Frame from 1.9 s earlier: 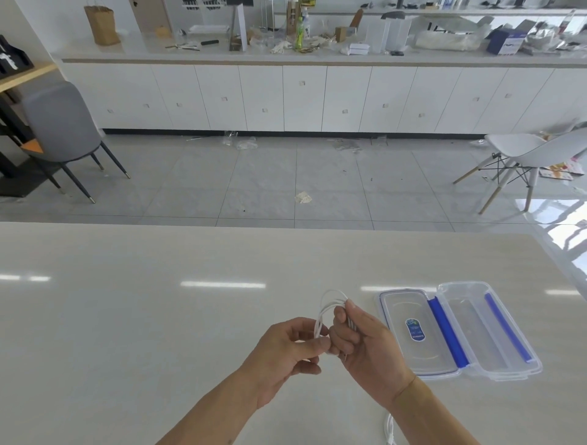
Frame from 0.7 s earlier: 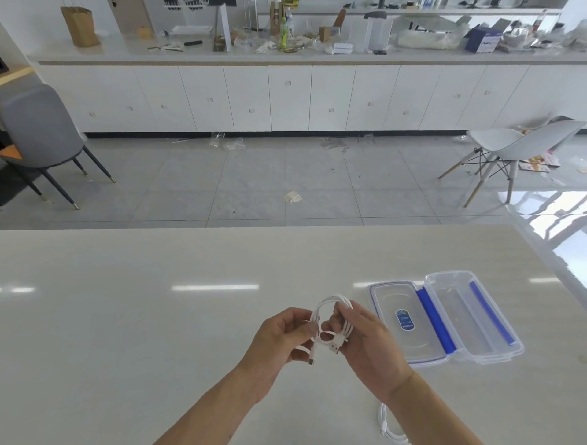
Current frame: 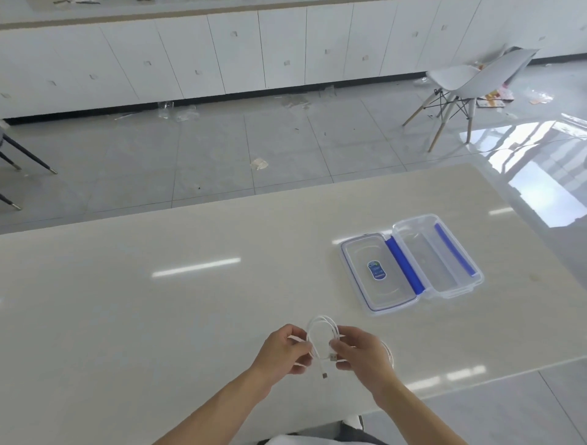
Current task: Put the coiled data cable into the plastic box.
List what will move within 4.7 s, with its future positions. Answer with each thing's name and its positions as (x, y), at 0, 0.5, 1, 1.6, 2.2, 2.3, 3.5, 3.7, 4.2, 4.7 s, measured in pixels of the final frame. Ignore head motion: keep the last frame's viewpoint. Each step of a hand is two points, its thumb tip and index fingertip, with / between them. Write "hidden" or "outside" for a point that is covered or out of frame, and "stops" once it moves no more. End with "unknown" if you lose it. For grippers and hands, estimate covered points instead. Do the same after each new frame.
coiled white data cable: (322, 338) (333, 345) (393, 314) (434, 274) (420, 244) (420, 244) (415, 247) stops
coiled white data cable: (387, 353) (387, 353) (387, 353) (387, 353) (387, 353) (387, 353) (387, 353) (387, 353) (378, 359) (377, 360)
left hand: (310, 345)/(309, 342) (322, 349)/(321, 351) (387, 319)/(382, 318) (429, 276)/(425, 275) (429, 240)/(430, 243) (433, 237)/(433, 240) (420, 249)/(420, 254) (391, 296)/(390, 294) (368, 355)/(358, 347) (364, 355)/(361, 351)
right hand: (334, 344)/(328, 335) (345, 352)/(345, 344) (410, 321)/(408, 313) (456, 273)/(451, 265) (441, 245)/(430, 238) (443, 249)/(428, 240) (444, 261)/(430, 253) (432, 297)/(421, 290) (388, 354)/(392, 344) (387, 357)/(387, 352)

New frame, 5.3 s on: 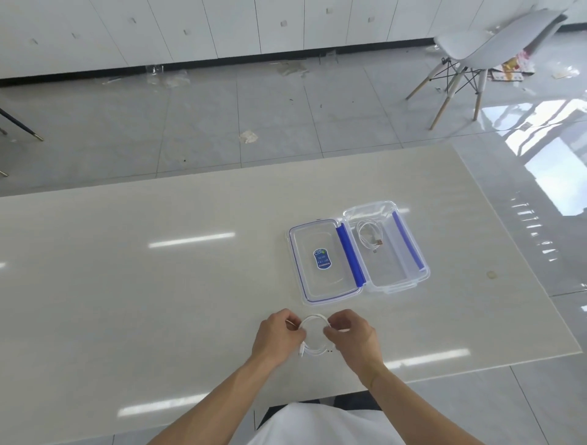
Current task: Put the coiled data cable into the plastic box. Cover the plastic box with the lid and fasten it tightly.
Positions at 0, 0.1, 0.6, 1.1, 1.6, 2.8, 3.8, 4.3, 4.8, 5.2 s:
coiled white data cable: (316, 334) (326, 323) (392, 272) (394, 256) (390, 262) (387, 268) stops
clear lid with blue seal and label: (322, 259) (322, 259) (322, 259) (322, 259) (322, 259) (322, 259) (319, 258) (290, 260) (331, 253) (387, 248)
left hand: (304, 330)/(303, 328) (313, 320)/(310, 318) (378, 269)/(376, 267) (380, 253)/(379, 250) (379, 251)/(380, 259) (306, 256)/(306, 252) (295, 244)/(289, 233) (255, 254)/(248, 245) (292, 235)/(291, 228) (346, 225)/(345, 214)
right hand: (328, 327)/(331, 322) (337, 317)/(339, 314) (407, 266)/(405, 264) (411, 250)/(404, 254) (404, 257)/(396, 259) (352, 308)/(341, 295) (323, 310)/(334, 291) (317, 295)/(325, 285) (380, 280)/(390, 261) (438, 273)/(443, 271)

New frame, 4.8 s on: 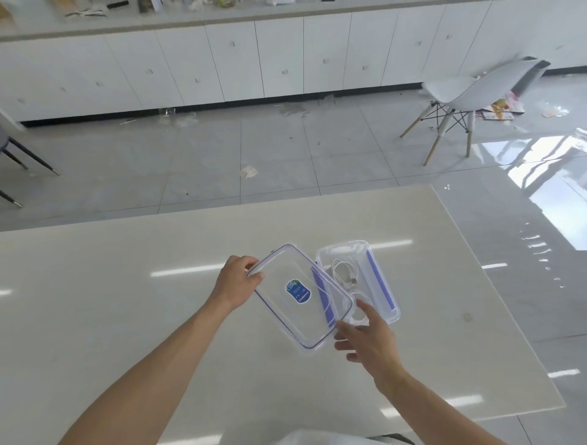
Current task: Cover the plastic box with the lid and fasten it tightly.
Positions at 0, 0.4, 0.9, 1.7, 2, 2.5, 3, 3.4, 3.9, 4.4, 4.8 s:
clear lid with blue seal and label: (298, 293) (354, 289) (358, 283) (356, 280) (356, 282) (355, 283) (357, 282) (358, 282) (358, 280) (358, 279) (352, 286)
left hand: (263, 274)/(263, 266) (316, 264)/(316, 254) (328, 254)/(329, 243) (327, 251)/(324, 242) (330, 262)/(314, 251) (331, 264)/(313, 267) (333, 291)/(321, 286) (326, 289)/(323, 281) (352, 291)/(321, 273) (349, 293)/(334, 260) (351, 301)/(345, 279)
right hand: (342, 322)/(354, 302) (403, 316)/(410, 314) (398, 313)/(400, 307) (390, 289)/(391, 283) (373, 267)/(372, 253) (375, 269)/(382, 258) (379, 289)/(373, 264) (370, 302)/(367, 269) (367, 302)/(362, 271) (366, 302)/(363, 270) (382, 293)/(389, 273)

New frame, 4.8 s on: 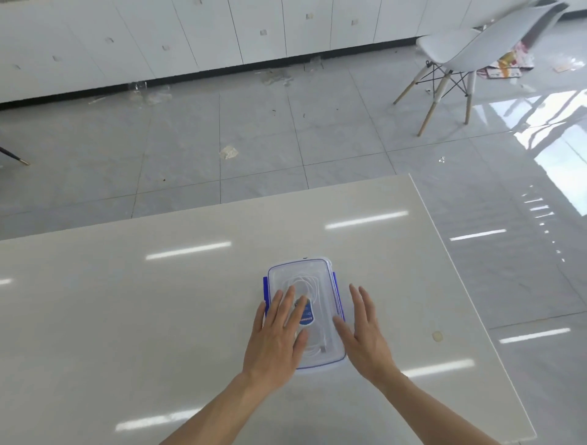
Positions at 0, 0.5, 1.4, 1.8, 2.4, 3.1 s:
coiled white data cable: (302, 289) (302, 289) (302, 289) (302, 289) (299, 293) (280, 305)
left hand: (302, 329)/(299, 301) (308, 339)/(296, 304) (311, 340)/(297, 303) (312, 339)/(298, 303) (304, 331)/(297, 297) (269, 311)/(255, 286)
right hand: (337, 319)/(349, 292) (339, 322)/(333, 323) (326, 337)/(345, 308) (327, 336)/(343, 309) (324, 349)/(346, 312) (348, 324)/(352, 300)

